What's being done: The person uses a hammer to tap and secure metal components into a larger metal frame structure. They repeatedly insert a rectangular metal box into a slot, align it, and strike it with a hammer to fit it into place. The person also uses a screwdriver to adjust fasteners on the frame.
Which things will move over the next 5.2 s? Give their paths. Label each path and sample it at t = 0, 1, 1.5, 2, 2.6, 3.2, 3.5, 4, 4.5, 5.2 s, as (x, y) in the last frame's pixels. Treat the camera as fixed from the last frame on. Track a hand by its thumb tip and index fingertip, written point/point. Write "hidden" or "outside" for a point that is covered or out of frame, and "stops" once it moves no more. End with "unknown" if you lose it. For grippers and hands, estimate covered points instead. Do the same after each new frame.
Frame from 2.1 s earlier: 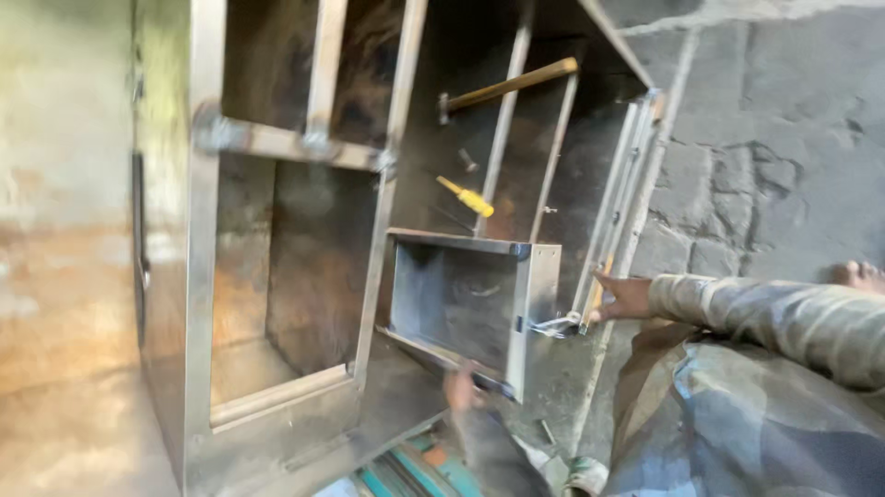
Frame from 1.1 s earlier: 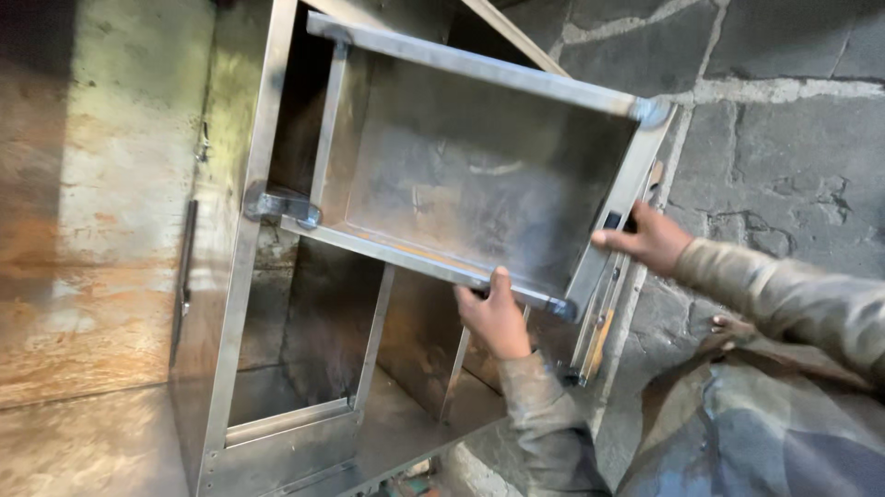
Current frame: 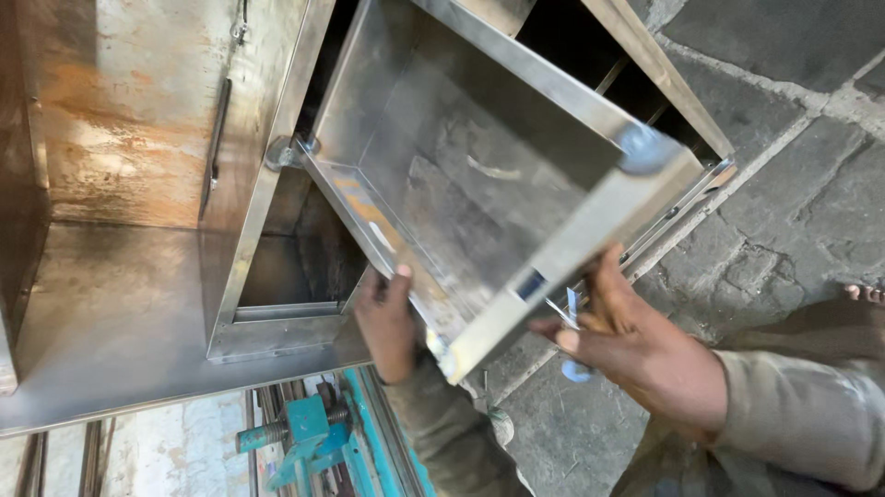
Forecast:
rectangular metal drawer box: (484, 186) (353, 108) (343, 77) (335, 100) (331, 89) (330, 100) (332, 95) (336, 90) stops
bunch of keys: (570, 331) (367, 98) (346, 82) (351, 86) (348, 83) (346, 76) (344, 78) (350, 84) (353, 76) (341, 74)
left hand: (404, 268)/(393, 251) (338, 166)/(239, 135) (331, 145)/(249, 118) (332, 146)/(255, 119) (322, 144)/(256, 122) (321, 139)/(258, 120) (323, 140)/(258, 121) (319, 136)/(255, 116) (321, 148)/(252, 114) (321, 140)/(253, 114)
right hand: (560, 330)/(569, 250) (363, 112)/(381, 112) (351, 91)/(370, 91) (346, 89)/(369, 92) (349, 79)/(359, 111) (340, 87)/(353, 101) (341, 95)/(362, 89) (346, 74)/(357, 104) (358, 76)/(372, 95) (347, 85)/(354, 79)

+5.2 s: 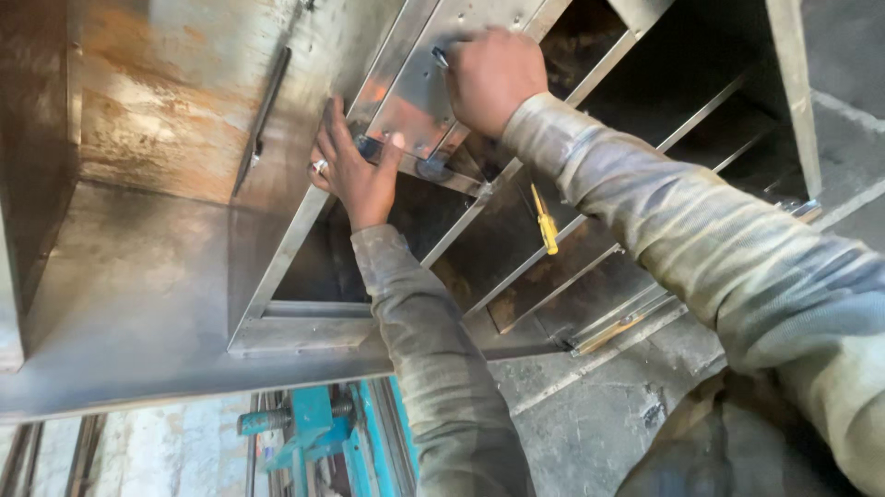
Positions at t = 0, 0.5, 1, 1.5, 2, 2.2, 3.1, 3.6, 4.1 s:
rectangular metal drawer box: (436, 76) (437, 73) (430, 86) (469, 75) (493, 66) (475, 56) (465, 52) (477, 43) (464, 59)
bunch of keys: (441, 58) (440, 60) (446, 76) (470, 98) (470, 103) (453, 87) (443, 62) (444, 77) (446, 72)
left hand: (406, 136)/(332, 95) (407, 135)/(334, 95) (405, 136)/(335, 101) (374, 129)/(335, 91) (444, 114)/(362, 36) (433, 96)/(330, 30) (429, 83)/(356, 45) (427, 82)/(352, 45) (432, 96)/(356, 43)
right hand: (453, 73)/(460, 66) (445, 71)/(472, 80) (446, 59)/(454, 91) (476, 88)/(490, 119) (473, 95)/(479, 126) (456, 77)/(462, 101) (450, 81)/(469, 93) (456, 63)/(453, 101) (451, 64)/(461, 92)

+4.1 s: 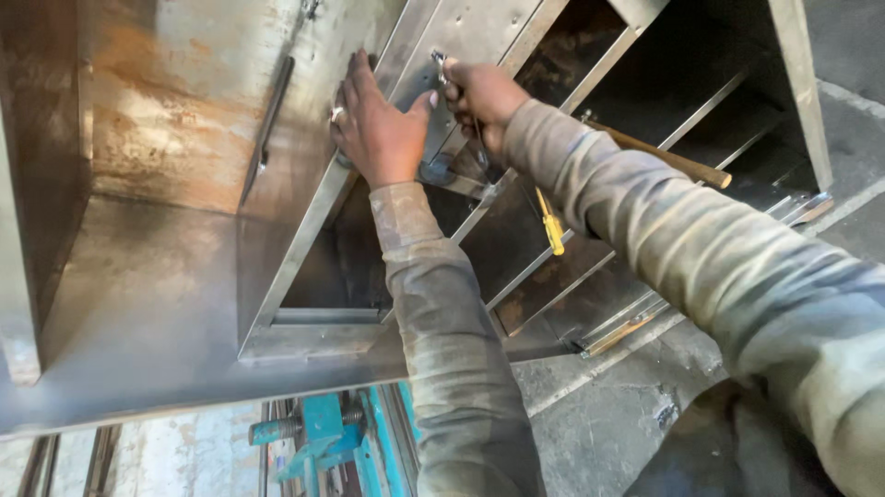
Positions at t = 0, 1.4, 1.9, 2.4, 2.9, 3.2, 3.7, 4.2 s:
rectangular metal drawer box: (463, 62) (475, 41) (460, 67) stops
wooden-handled hammer: (657, 153) (657, 153) (657, 153) (624, 152) (647, 199) (589, 258) (537, 288) (520, 258)
left hand: (432, 100)/(356, 51) (418, 110)/(348, 44) (605, 272)/(610, 256) (635, 303)/(637, 295) (677, 194)/(673, 191) (616, 249)/(609, 247) (541, 275)/(534, 272) (535, 265)/(518, 255)
right hand: (450, 68)/(460, 95) (453, 70)/(463, 108) (688, 135)/(693, 113) (663, 169)/(667, 139) (724, 235)/(711, 213) (636, 252)/(633, 237) (618, 289)/(618, 303) (458, 112)/(477, 59)

